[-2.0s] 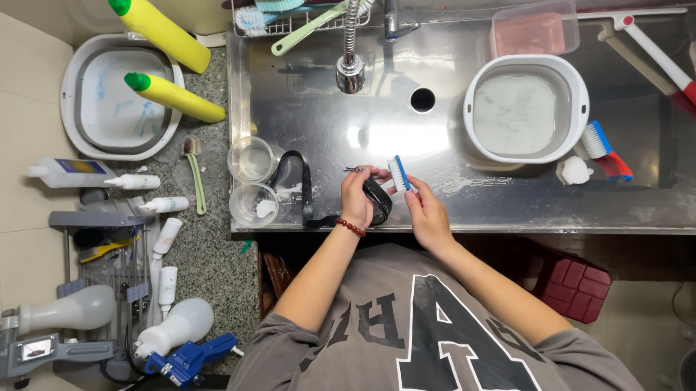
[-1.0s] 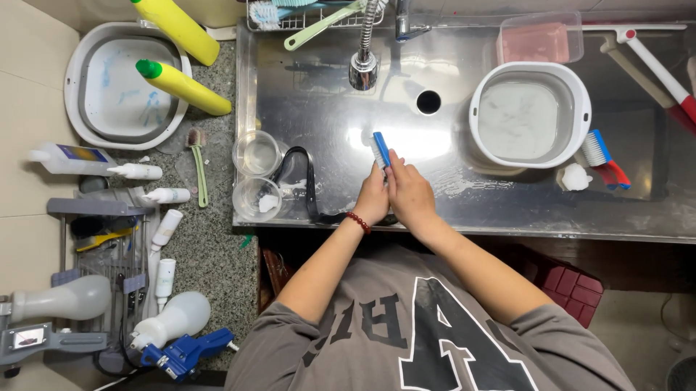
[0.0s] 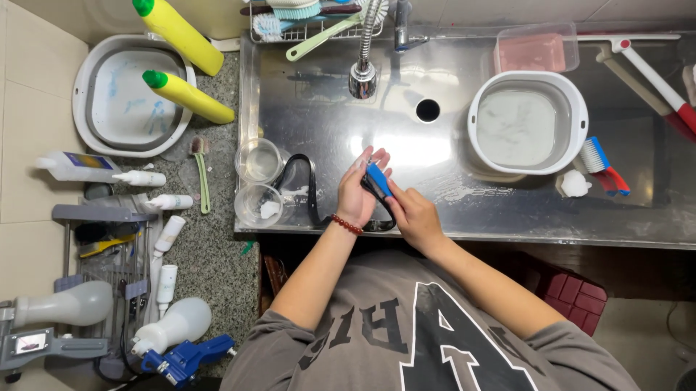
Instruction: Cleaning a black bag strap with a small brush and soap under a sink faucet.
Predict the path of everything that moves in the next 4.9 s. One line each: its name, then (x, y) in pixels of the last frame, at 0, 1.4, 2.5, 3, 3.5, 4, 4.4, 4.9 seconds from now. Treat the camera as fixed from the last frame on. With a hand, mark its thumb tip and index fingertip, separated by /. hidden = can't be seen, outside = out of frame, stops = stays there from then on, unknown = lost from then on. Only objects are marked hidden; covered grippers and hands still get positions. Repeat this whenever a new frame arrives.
black bag strap: (322, 224) (377, 219) (452, 186) (512, 180) (501, 180) (475, 202) (478, 205) (482, 203)
blue scrub brush with red handle: (380, 181) (417, 160) (486, 171) (678, 157) outside (562, 181) (549, 171) (504, 122)
left hand: (359, 160)/(369, 146) (367, 192)/(378, 167) (360, 184)/(349, 164) (343, 164)/(318, 149) (274, 158)/(252, 154) (339, 199)/(327, 191) (340, 207)/(330, 197) (339, 208)/(326, 181)
right hand: (389, 203)/(388, 183) (406, 200)/(410, 191) (492, 192)/(505, 179) (592, 204)/(592, 178) (646, 201)/(657, 189) (570, 208)/(576, 191) (543, 184)/(562, 183) (504, 134)/(522, 139)

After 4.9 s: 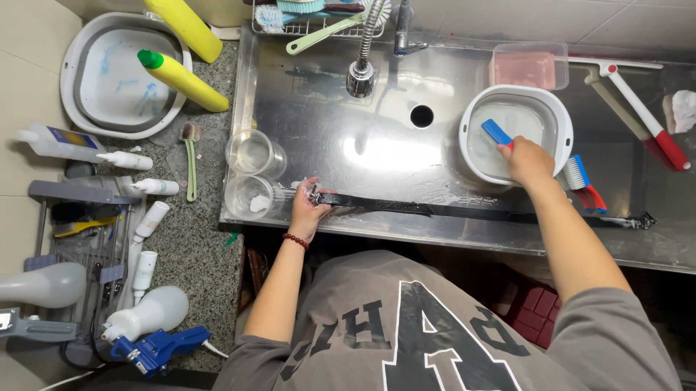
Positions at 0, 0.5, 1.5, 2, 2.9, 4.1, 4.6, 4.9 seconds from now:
black bag strap: (473, 212) (475, 213) (458, 206) (456, 201) (462, 197) (474, 198) stops
blue scrub brush with red handle: (499, 135) (527, 128) (334, 200) (340, 199) (351, 191) (333, 202) (381, 198) (370, 199)
left hand: (331, 206)/(320, 177) (325, 201)/(322, 184) (316, 201)/(315, 195) stops
right hand: (498, 146)/(514, 153) (524, 141)/(533, 128) (345, 207)/(347, 194) (348, 207)/(349, 194) (359, 201)/(364, 191) (342, 211)/(342, 196) (388, 207)/(390, 192) (384, 207)/(387, 192)

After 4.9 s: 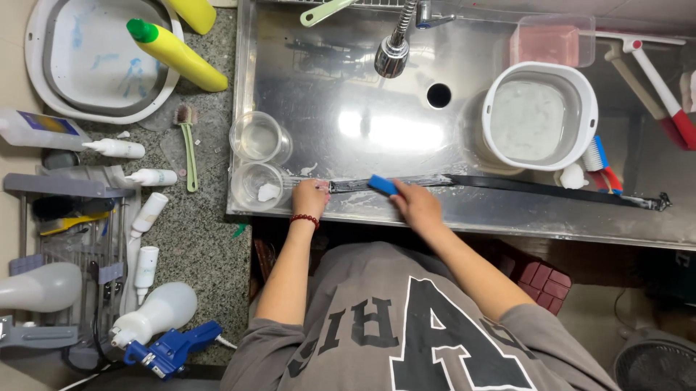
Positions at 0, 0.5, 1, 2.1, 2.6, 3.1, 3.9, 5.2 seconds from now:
blue scrub brush with red handle: (385, 186) (405, 183) (459, 181) (435, 177) (416, 191) (394, 188) (422, 184) (364, 184)
left hand: (323, 186)/(328, 183) (323, 187)/(328, 186) (323, 185)/(325, 182) (344, 192)/(348, 183) (346, 183)/(344, 174) (333, 183)/(338, 177) (343, 186)/(342, 183) (352, 177)/(354, 162)
right hand: (401, 194)/(404, 178) (409, 199)/(413, 182) (459, 192)/(468, 178) (441, 188)/(445, 172) (425, 203)/(424, 184) (397, 197)/(401, 189) (422, 195)/(427, 180) (370, 184)/(371, 196)

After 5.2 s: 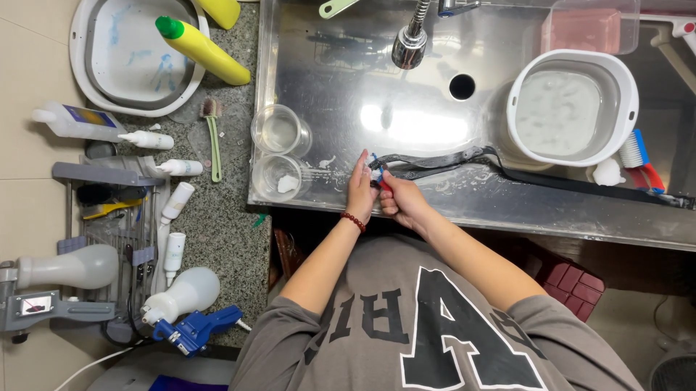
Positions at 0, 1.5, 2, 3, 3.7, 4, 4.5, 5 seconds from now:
black bag strap: (511, 175) (521, 173) (518, 178) (496, 182) (485, 188) (486, 187) (445, 181) (417, 178)
blue scrub brush with red handle: (380, 175) (435, 180) (447, 177) (385, 195) (389, 151) (365, 170) (367, 167) (358, 169)
left hand: (369, 169)/(371, 154) (362, 178)/(370, 167) (363, 178)/(357, 161) (352, 168)/(353, 171) (335, 182)/(342, 176) (334, 179)/(339, 174) (329, 180)/(335, 178) (329, 175)/(331, 169)
right hand: (387, 175)/(387, 187) (441, 188)/(443, 175) (446, 195)/(461, 186) (397, 187)/(395, 182) (385, 164)/(386, 172) (373, 173)/(386, 171) (375, 164)/(385, 163) (362, 170)/(372, 165)

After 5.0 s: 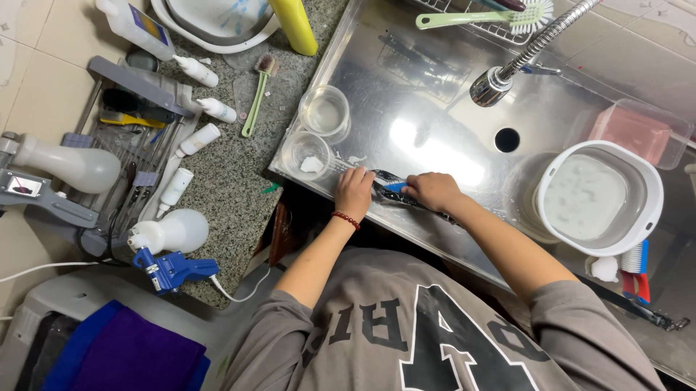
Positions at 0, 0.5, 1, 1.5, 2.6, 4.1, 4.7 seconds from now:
black bag strap: (452, 219) (492, 228) (526, 256) (453, 238) (449, 235) (497, 265) (495, 264)
blue scrub brush with red handle: (398, 187) (406, 181) (391, 173) (406, 184) (408, 181) (414, 167) (404, 177)
left hand: (368, 181)/(373, 176) (377, 181)/(374, 171) (367, 166)/(372, 158) (363, 163)/(367, 158) (370, 166)/(371, 164) (385, 169)/(388, 168) (393, 175)/(395, 171)
right hand: (402, 189)/(411, 188) (412, 185)/(417, 178) (396, 177)/(403, 174) (410, 189)/(419, 187) (414, 186)/(423, 184) (420, 176)/(424, 176) (409, 189)/(414, 186)

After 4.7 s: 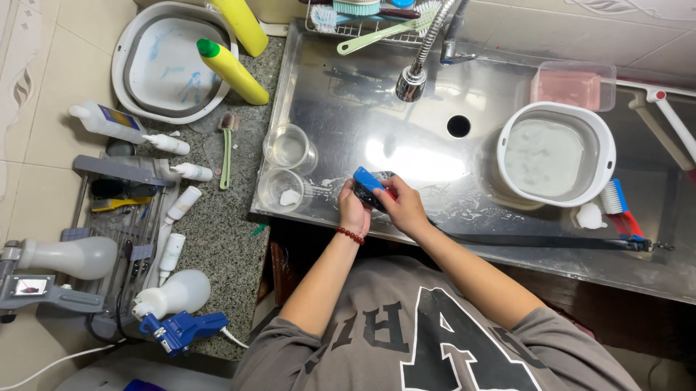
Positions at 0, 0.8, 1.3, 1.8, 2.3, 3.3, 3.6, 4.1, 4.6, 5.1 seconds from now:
black bag strap: (478, 239) (487, 234) (490, 236) (494, 239) (495, 240) (507, 239) (452, 231) (492, 243) (469, 223) (472, 202)
blue scrub brush with red handle: (370, 182) (376, 181) (377, 182) (383, 208) (393, 184) (393, 193) (427, 212) (415, 210) (388, 206) (403, 196)
left hand: (362, 184)/(364, 180) (337, 179)/(337, 181) (357, 181)/(364, 181) (369, 160)/(364, 163) (347, 167)/(364, 172) (356, 182)/(360, 177) (354, 182)/(356, 178) (371, 187)/(378, 185) (381, 186)/(374, 185) (373, 199)/(370, 189)
right hand: (376, 192)/(382, 189) (382, 188)/(388, 183) (379, 187)/(382, 186) (393, 214)/(391, 210) (397, 190)/(401, 185) (400, 195)/(407, 191) (435, 215)/(442, 211) (426, 221)/(426, 209) (394, 218)/(397, 205) (404, 205)/(407, 196)

